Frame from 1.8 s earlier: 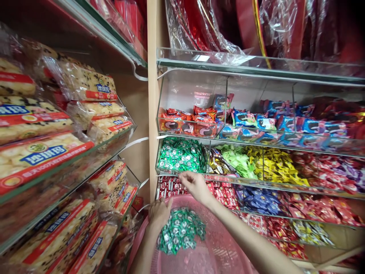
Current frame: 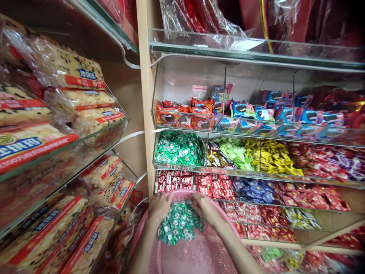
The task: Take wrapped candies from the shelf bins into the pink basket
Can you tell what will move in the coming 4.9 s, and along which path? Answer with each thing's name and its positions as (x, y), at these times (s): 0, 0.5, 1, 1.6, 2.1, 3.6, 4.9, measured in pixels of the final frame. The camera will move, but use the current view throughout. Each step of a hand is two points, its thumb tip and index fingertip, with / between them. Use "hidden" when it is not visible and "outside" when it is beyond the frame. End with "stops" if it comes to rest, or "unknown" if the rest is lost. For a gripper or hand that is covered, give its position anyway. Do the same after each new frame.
pink plastic basket: (187, 243) (188, 243) (188, 238) (188, 235) (187, 235) (188, 237) (186, 241)
right hand: (193, 204)/(188, 198) (194, 204)/(189, 198) (186, 166)/(181, 162) (186, 161)/(185, 154) (186, 160)/(185, 150) (187, 160)/(184, 153) (175, 200)/(171, 195)

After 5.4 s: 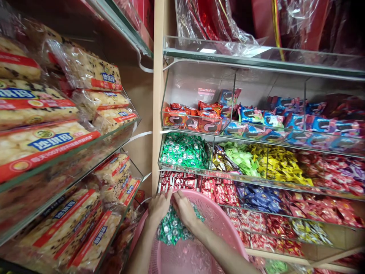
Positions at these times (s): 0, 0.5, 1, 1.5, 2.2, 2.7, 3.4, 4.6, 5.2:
green wrapped candy: hidden hidden hidden hidden (183, 157) (179, 182) hidden hidden hidden
right hand: (175, 200)/(171, 199) (177, 204)/(173, 205) (179, 195)/(176, 201) (186, 162)/(178, 156) (183, 164)/(180, 157) (182, 185)/(181, 180) (182, 203)/(181, 200) (190, 158)/(184, 151) (191, 175)/(190, 164)

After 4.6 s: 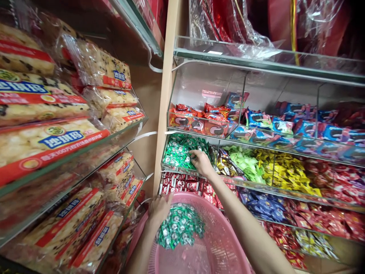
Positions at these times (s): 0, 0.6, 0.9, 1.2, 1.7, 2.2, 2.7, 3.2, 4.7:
left hand: (172, 193)/(166, 199) (174, 193)/(167, 198) (177, 193)/(170, 199) (181, 194)/(173, 198) (180, 194)/(173, 196) (181, 195)/(172, 196) (180, 195)/(172, 197) (178, 194)/(170, 196) (182, 195)/(173, 196)
right hand: (194, 160)/(188, 153) (195, 178)/(195, 166) (193, 199)/(196, 193) (198, 204)/(201, 202) (195, 206)/(195, 203) (199, 227)/(197, 222) (194, 218)/(196, 218) (194, 163)/(192, 162) (195, 214)/(196, 211)

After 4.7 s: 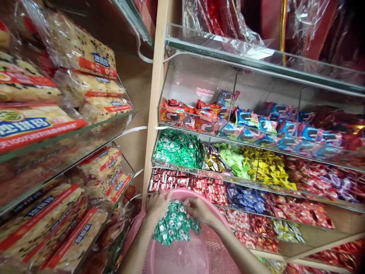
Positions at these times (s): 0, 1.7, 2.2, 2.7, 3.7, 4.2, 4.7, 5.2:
pink plastic basket: (180, 244) (187, 208) (183, 212) (183, 214) (192, 241) (191, 246) (191, 241) (189, 237)
green wrapped candy: hidden hidden hidden (182, 155) (194, 198) (186, 208) hidden hidden
left hand: (171, 191)/(162, 192) (176, 189)/(170, 189) (172, 186)/(167, 186) (168, 185)/(164, 185) (179, 194)/(174, 190) (178, 197)/(172, 192) (179, 195)/(173, 190) (177, 196)/(171, 189)

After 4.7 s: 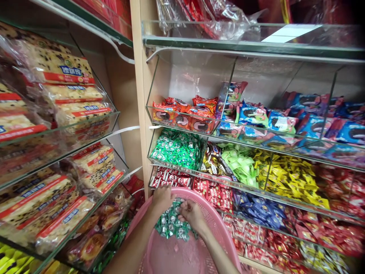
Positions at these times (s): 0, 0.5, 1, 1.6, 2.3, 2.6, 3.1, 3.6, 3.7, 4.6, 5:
pink plastic basket: (181, 241) (180, 237) (179, 234) (177, 242) (179, 242) (179, 242) (179, 243) (178, 240) (178, 238) (177, 233) (176, 237)
green wrapped candy: hidden hidden hidden hidden hidden hidden hidden hidden hidden (177, 156) (178, 176)
left hand: (175, 194)/(171, 188) (173, 194)/(169, 187) (169, 196)/(165, 189) (167, 196)/(162, 191) (169, 195)/(165, 190) (169, 196)/(164, 190) (170, 196)/(164, 190) (169, 196)/(164, 190) (168, 196)/(164, 190) (165, 194)/(160, 189) (165, 194)/(160, 190)
right hand: (178, 208)/(182, 207) (179, 198)/(181, 195) (186, 158)/(181, 157) (184, 159)/(181, 158) (180, 206)/(176, 207) (178, 210)/(174, 210) (175, 216)/(173, 210) (175, 212)/(173, 206) (174, 210)/(173, 205) (175, 162)/(175, 154) (174, 182)/(174, 167)

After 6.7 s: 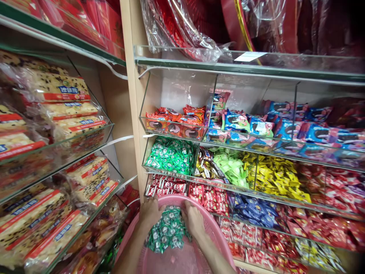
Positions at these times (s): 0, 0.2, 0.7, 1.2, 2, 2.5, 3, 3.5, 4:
pink plastic basket: (175, 247) (177, 242) (179, 241) (178, 248) (176, 255) (178, 255) (178, 253) (178, 253) (179, 250)
right hand: (186, 210)/(184, 204) (184, 204)/(180, 197) (184, 167)/(177, 163) (185, 172)/(177, 166) (183, 208)/(180, 210) (196, 219)/(193, 225) (198, 221)/(188, 219) (195, 218)/(187, 214) (190, 197)/(187, 200)

